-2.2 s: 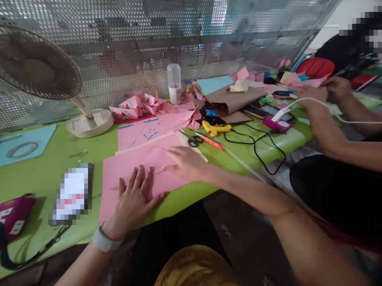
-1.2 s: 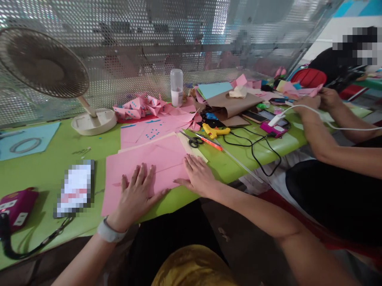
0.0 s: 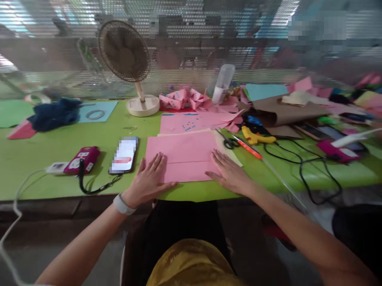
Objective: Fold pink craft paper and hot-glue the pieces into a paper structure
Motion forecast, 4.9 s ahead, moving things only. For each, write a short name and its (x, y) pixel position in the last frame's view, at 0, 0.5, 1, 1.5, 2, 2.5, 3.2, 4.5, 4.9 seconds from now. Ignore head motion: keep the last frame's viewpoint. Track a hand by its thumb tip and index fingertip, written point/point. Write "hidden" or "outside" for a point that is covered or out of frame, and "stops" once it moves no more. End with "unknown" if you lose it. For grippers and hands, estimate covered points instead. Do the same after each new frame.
folded pink paper triangle: (187, 153) (190, 150) (192, 149) (190, 148) (189, 147) (185, 149) (194, 148) stops
left hand: (176, 184)/(168, 156) (177, 163)/(179, 157) (176, 162)/(180, 163) (176, 159)/(179, 159) (178, 155)/(178, 157) (168, 155)/(167, 157) (197, 173)/(194, 152) (197, 172)/(194, 153) (193, 171)/(194, 154)
right hand: (206, 175)/(210, 153) (205, 160)/(203, 159) (204, 160)/(201, 161) (202, 157)/(200, 160) (197, 155)/(198, 156) (200, 155)/(199, 156) (202, 155)/(201, 157) (202, 157)/(201, 149) (192, 171)/(195, 153)

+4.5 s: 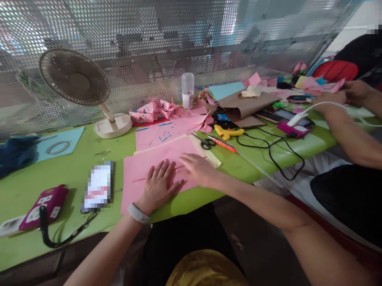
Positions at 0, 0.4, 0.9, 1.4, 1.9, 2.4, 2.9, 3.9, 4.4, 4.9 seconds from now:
right hand: (181, 167)/(180, 158) (173, 184)/(175, 163) (175, 185)/(176, 166) (175, 185)/(176, 165) (172, 184)/(173, 165) (164, 180)/(167, 161) (164, 187)/(170, 163) (183, 167)/(180, 165) (187, 161)/(188, 161) (193, 158)/(194, 159)

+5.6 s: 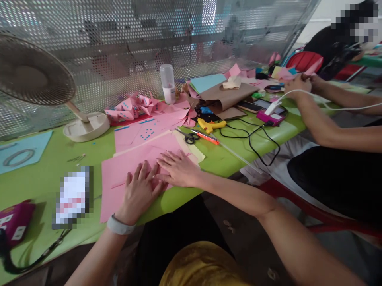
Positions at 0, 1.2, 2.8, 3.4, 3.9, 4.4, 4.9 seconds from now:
folded pink paper triangle: (153, 158) (154, 163) (157, 160) (148, 165) (156, 161) (152, 165) (144, 167)
left hand: (161, 181)/(156, 165) (157, 192)/(145, 170) (156, 193)/(145, 171) (130, 193)/(125, 178) (162, 170)/(154, 177) (145, 181)/(136, 183) (103, 195)/(90, 192)
right hand: (155, 179)/(156, 161) (172, 171)/(176, 154) (180, 157)/(190, 152) (162, 172)/(173, 166) stops

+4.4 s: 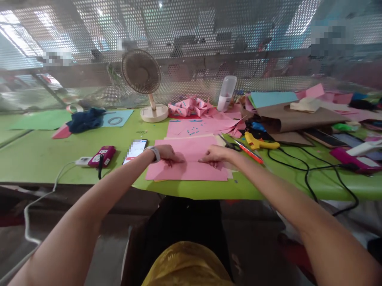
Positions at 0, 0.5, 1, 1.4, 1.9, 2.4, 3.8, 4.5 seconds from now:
folded pink paper triangle: (191, 154) (184, 154) (185, 152) (189, 144) (186, 147) stops
left hand: (182, 165)/(175, 163) (152, 160)/(147, 154) (173, 151)/(167, 156) (183, 134)/(183, 140) (183, 140)/(183, 144) (180, 138)/(175, 144) (182, 145)/(179, 143) (183, 146)/(181, 145)
right hand: (196, 164)/(207, 163) (197, 164)/(208, 163) (201, 162)/(204, 161) (187, 145)/(192, 149) (191, 155)/(179, 154) (198, 147)/(187, 145) (189, 157)/(181, 156) (187, 159)/(180, 158)

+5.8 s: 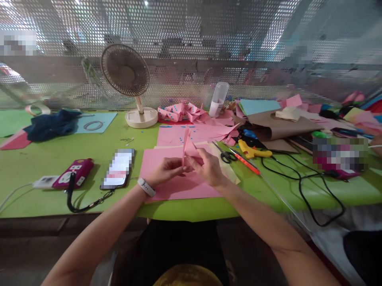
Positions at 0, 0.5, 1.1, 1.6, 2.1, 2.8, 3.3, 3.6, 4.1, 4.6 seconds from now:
folded pink paper triangle: (189, 154) (197, 164) (199, 167) (199, 168) (198, 168) (197, 165) (191, 161) (189, 154) (179, 143) (177, 144)
left hand: (190, 169)/(192, 168) (193, 173)/(188, 178) (193, 172)/(180, 179) (192, 170)/(179, 178) (192, 171)/(179, 177) (192, 172)/(182, 179) (193, 178)/(187, 184) (187, 162)/(182, 171) (182, 154)/(182, 160) (180, 154)/(182, 159)
right hand: (188, 158)/(190, 155) (192, 151)/(196, 153) (191, 150)/(203, 158) (190, 150)/(203, 158) (191, 149)/(205, 157) (192, 149)/(205, 157) (190, 154)/(205, 159) (211, 132)/(205, 140) (185, 155)/(183, 154) (198, 143)/(197, 141)

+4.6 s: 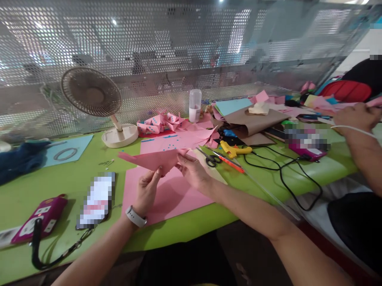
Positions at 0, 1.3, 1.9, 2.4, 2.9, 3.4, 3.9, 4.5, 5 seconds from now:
left hand: (162, 171)/(165, 175) (164, 172)/(167, 168) (166, 173)/(167, 168) (170, 175)/(172, 172) (169, 174)/(169, 172) (160, 169)/(167, 171) (158, 168)/(164, 174) (156, 167)/(159, 176) (158, 169)/(163, 171)
right hand: (177, 157)/(176, 154) (169, 165)/(173, 168) (168, 168)/(169, 170) (171, 164)/(172, 171) (174, 158)/(178, 160) (177, 161)/(178, 159) (178, 164)/(176, 165) (183, 151)/(183, 152) (172, 162)/(176, 166)

